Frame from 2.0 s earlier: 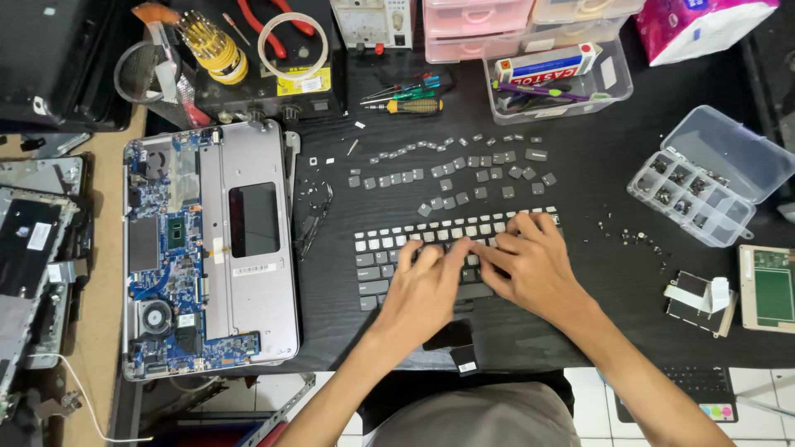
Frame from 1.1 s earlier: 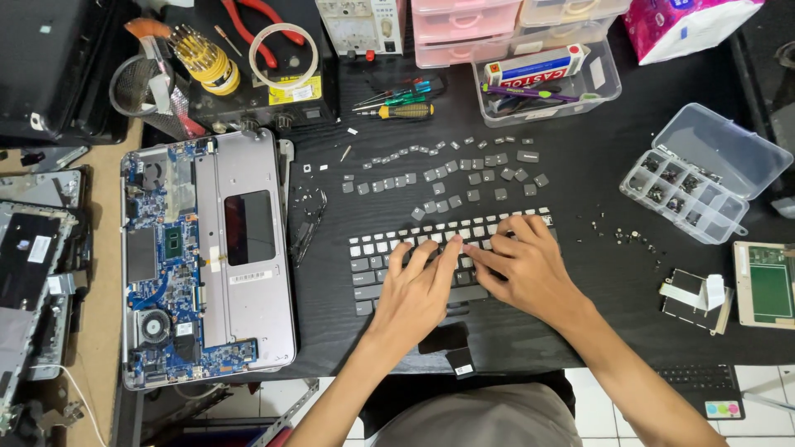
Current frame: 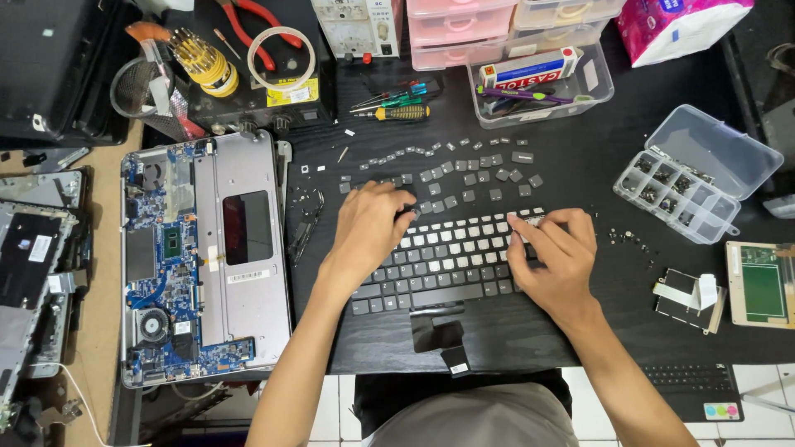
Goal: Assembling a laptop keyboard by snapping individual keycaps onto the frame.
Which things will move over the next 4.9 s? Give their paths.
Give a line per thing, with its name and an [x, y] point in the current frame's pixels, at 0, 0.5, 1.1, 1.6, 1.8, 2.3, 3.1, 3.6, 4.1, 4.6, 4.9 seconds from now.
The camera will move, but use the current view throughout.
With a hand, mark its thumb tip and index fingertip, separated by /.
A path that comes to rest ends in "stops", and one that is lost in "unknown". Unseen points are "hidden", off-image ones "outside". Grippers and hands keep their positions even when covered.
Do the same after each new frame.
left hand: [408, 217]/[413, 210] [410, 217]/[412, 214] [395, 201]/[405, 203] [408, 219]/[412, 211] [410, 210]/[413, 201] [435, 195]/[439, 191] [427, 198]/[438, 184] [429, 198]/[439, 185] [433, 196]/[447, 182] [437, 196]/[450, 182] [454, 185]/[462, 175]

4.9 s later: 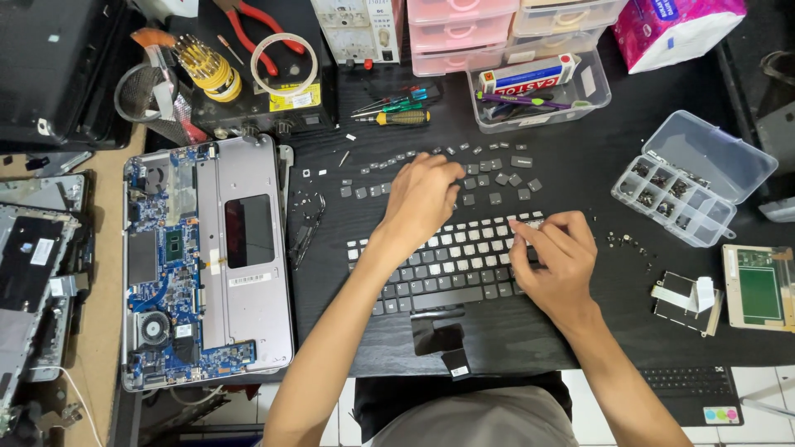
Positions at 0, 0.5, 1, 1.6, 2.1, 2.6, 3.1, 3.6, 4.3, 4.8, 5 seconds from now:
left hand: [453, 189]/[461, 179] [463, 193]/[465, 187] [461, 194]/[460, 186] [425, 189]/[430, 185] [439, 196]/[446, 191] [439, 198]/[440, 190] [442, 195]/[440, 191] [440, 197]/[441, 187] [458, 194]/[458, 187] [451, 249]/[458, 248] [451, 251]/[455, 254]
right hand: [523, 230]/[512, 223] [525, 230]/[513, 223] [523, 230]/[512, 223] [522, 232]/[509, 224] [521, 230]/[510, 225] [522, 230]/[510, 225] [522, 232]/[509, 225] [518, 231]/[508, 225] [521, 232]/[509, 225] [493, 248]/[483, 250] [488, 254]/[476, 256]

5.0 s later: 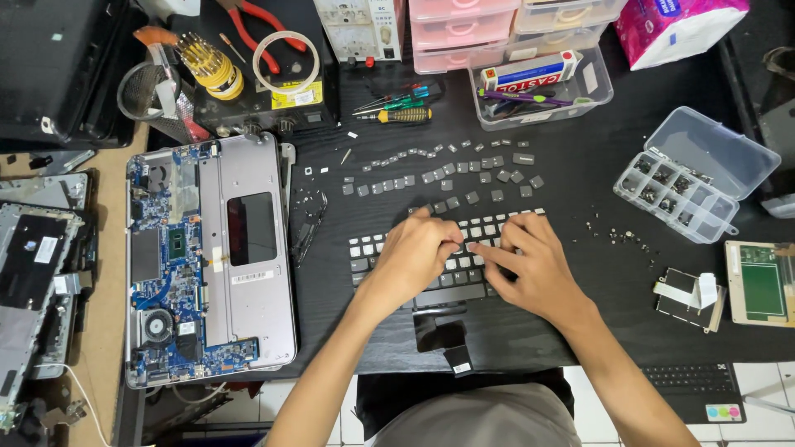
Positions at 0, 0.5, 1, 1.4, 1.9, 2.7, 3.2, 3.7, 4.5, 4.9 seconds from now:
left hand: [453, 247]/[457, 250] [450, 247]/[453, 245] [428, 266]/[446, 254] [432, 259]/[451, 254] [431, 258]/[449, 254] [434, 257]/[451, 254] stops

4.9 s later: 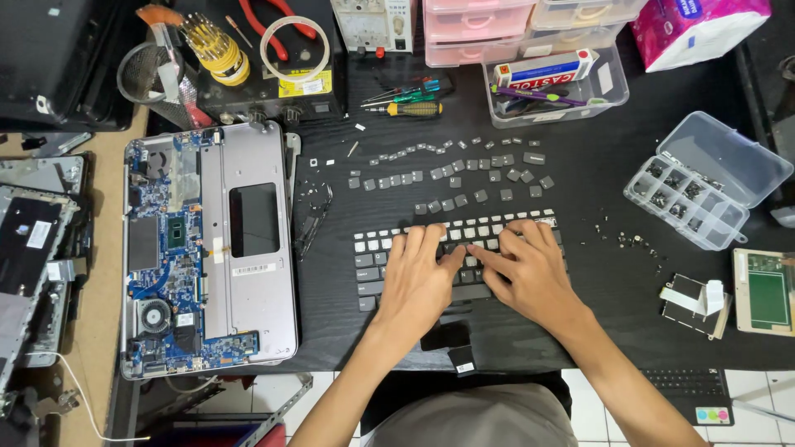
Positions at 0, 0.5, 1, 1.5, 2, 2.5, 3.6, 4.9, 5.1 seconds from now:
left hand: [445, 256]/[459, 253] [450, 257]/[460, 252] [453, 261]/[458, 256] [455, 254]/[460, 253] [451, 260]/[459, 254] [451, 257]/[460, 255] [453, 249]/[460, 239] [466, 261]/[469, 251] [463, 266]/[467, 253]

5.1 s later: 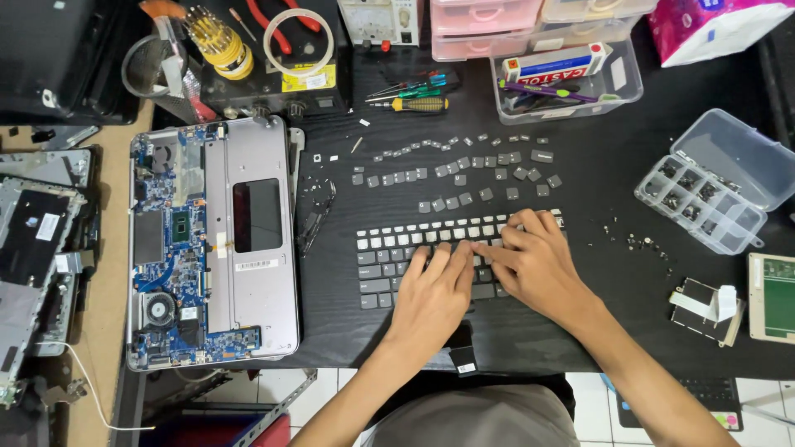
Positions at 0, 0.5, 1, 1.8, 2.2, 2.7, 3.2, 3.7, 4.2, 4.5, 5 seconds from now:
left hand: [466, 266]/[470, 253] [458, 268]/[468, 252] [449, 270]/[466, 255] [448, 266]/[466, 254] [458, 256]/[470, 245] [460, 253]/[461, 240] [461, 254]/[462, 245] [456, 262]/[460, 266] [465, 275]/[465, 278] stops
right hand: [491, 250]/[481, 258] [494, 249]/[477, 255] [495, 249]/[479, 253] [500, 247]/[480, 248] [517, 238]/[498, 234] [544, 225]/[524, 218] [542, 224]/[522, 219] [492, 255]/[484, 258] stops

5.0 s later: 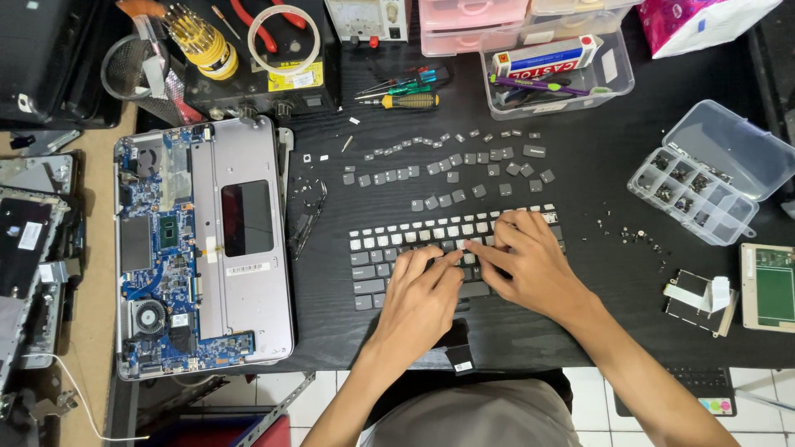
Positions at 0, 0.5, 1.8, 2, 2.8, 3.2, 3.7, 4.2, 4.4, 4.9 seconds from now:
dark gray keycap: hidden hidden hidden hidden [427, 244] [417, 193] [475, 169] [469, 169] [451, 171] [447, 175]
left hand: [459, 277]/[457, 281] [455, 278]/[456, 280] [450, 276]/[457, 275] [430, 258]/[439, 259] [422, 255]/[433, 236] [413, 201]/[421, 184] [473, 179]/[479, 165] [468, 181]/[472, 166] [448, 181]/[451, 172] [445, 183]/[448, 175]
right hand: [481, 254]/[472, 253] [475, 255]/[469, 251] [494, 247]/[488, 240] [511, 235]/[504, 229] [528, 223]/[518, 217] [529, 221]/[518, 217] [538, 216]/[529, 211] stops

